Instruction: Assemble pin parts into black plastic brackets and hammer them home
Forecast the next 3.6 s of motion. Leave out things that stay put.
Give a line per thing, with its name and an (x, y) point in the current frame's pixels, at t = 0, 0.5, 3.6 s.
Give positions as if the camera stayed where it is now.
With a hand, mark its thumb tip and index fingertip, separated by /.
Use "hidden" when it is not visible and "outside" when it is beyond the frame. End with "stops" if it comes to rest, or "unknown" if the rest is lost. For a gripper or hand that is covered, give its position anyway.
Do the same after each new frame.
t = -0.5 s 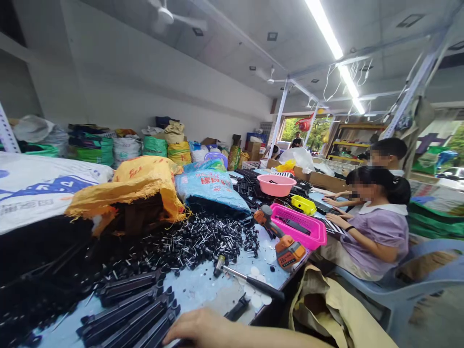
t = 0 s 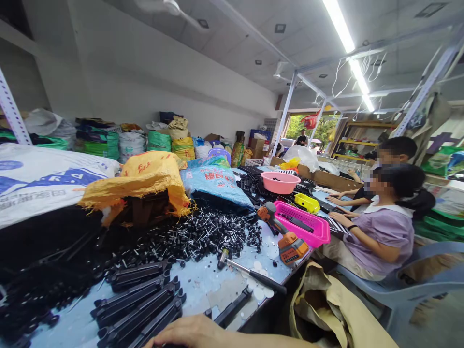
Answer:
right hand: outside/(148, 347) outside/(155, 340) outside/(200, 326)

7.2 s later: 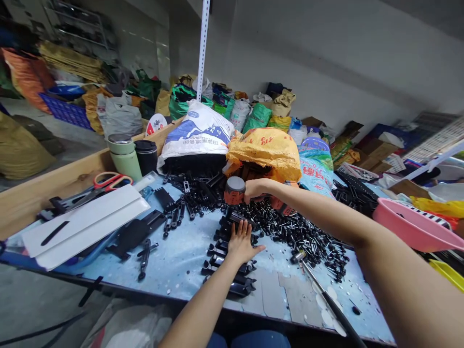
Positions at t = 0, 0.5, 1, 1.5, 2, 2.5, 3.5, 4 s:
orange and grey cordless drill: (267, 204) (253, 207) (250, 224) (247, 246) (256, 254) (293, 214) (295, 234) (295, 254)
left hand: (266, 247)/(251, 225) (266, 248)/(249, 228) (266, 275)/(249, 247) (266, 275)/(250, 248) (262, 283)/(252, 253) (239, 289)/(239, 260) (240, 286)/(239, 260) (240, 286)/(241, 260)

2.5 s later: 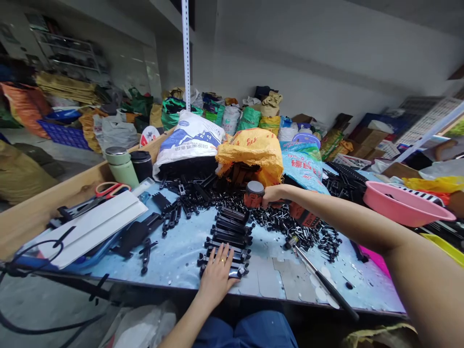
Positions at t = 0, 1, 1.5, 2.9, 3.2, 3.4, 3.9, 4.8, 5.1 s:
orange and grey cordless drill: (274, 199) (275, 215) (276, 233) hidden (385, 252) (385, 254) (372, 252) stops
bunch of black plastic brackets: (229, 242) (229, 242) (229, 242) (229, 242) (229, 242) (229, 242) (229, 242) (218, 284) (194, 342)
left hand: (236, 276)/(234, 250) (236, 273)/(234, 249) (236, 272)/(235, 250) (245, 268)/(243, 264) unknown
right hand: (265, 208)/(264, 207) (269, 231)/(268, 230) (270, 248)/(270, 245) unknown

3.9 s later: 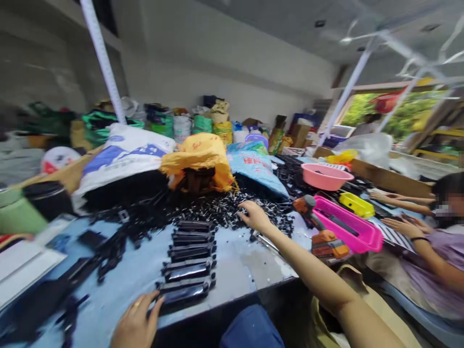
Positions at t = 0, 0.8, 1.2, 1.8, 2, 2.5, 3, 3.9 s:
bunch of black plastic brackets: (190, 261) (181, 318) outside outside hidden hidden hidden hidden
black plastic bracket: hidden hidden hidden hidden hidden hidden (142, 226) (162, 253)
left hand: (158, 308)/(156, 298) outside/(167, 347) outside outside outside (109, 293)/(105, 285) (134, 245)/(118, 234) (170, 251)/(166, 245)
right hand: (240, 214)/(238, 208) (183, 309)/(177, 281) outside/(121, 342) outside outside outside (206, 296)/(198, 286) (207, 284)/(202, 265)

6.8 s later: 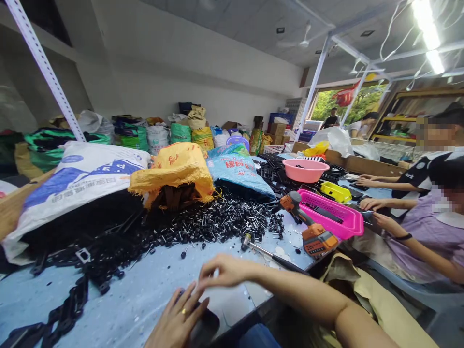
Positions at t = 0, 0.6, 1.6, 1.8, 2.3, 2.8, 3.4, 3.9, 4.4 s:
black plastic bracket: (203, 324) (193, 314) (194, 315) (192, 319) (192, 318) (199, 303) stops
black plastic forked arm: hidden hidden (234, 303) (230, 302) (225, 298) stops
short black plastic link: hidden hidden (215, 318) (214, 307) (212, 307) (195, 342) stops
left hand: (188, 326)/(208, 303) (207, 308)/(210, 291) (230, 321)/(219, 290) (228, 321)/(215, 292) (224, 312)/(214, 292) (200, 264)/(197, 257) (169, 318)/(178, 322) (169, 321)/(183, 322) (180, 321)/(184, 304)
right hand: (197, 292)/(199, 297) (242, 191)/(244, 192) (237, 312)/(240, 301) (234, 308)/(236, 298) (230, 304)/(233, 293) (223, 275)/(225, 268) (223, 274)/(224, 277) (222, 280)/(219, 285) (227, 292)/(217, 287)

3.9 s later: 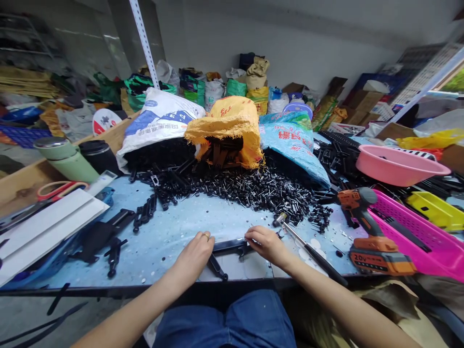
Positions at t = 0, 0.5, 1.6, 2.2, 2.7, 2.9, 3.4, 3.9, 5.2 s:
black plastic bracket: (228, 246) (227, 246) (234, 248) (230, 250) (231, 249) (229, 249) (229, 258) (250, 296) (213, 207)
black plastic forked arm: (246, 251) (246, 251) (249, 255) (250, 250) (255, 246) (256, 244) (254, 251) hidden hidden
short black plastic link: (218, 268) (218, 268) hidden (237, 246) (236, 249) (236, 250) (235, 253) hidden hidden
left hand: (202, 246)/(211, 251) (210, 250)/(214, 240) (232, 264)/(232, 245) (228, 238)/(220, 246) (228, 238)/(221, 249) (226, 235)/(218, 247) (227, 248)/(216, 258) (243, 308)/(255, 276) (161, 203)/(157, 201)
right hand: (248, 238)/(244, 240) (250, 249)/(242, 241) (246, 261)/(249, 239) (242, 259)/(252, 244) (239, 258)/(239, 242) (238, 256)/(237, 242) (256, 265)/(266, 250) (229, 266)/(221, 257) (230, 193)/(221, 191)

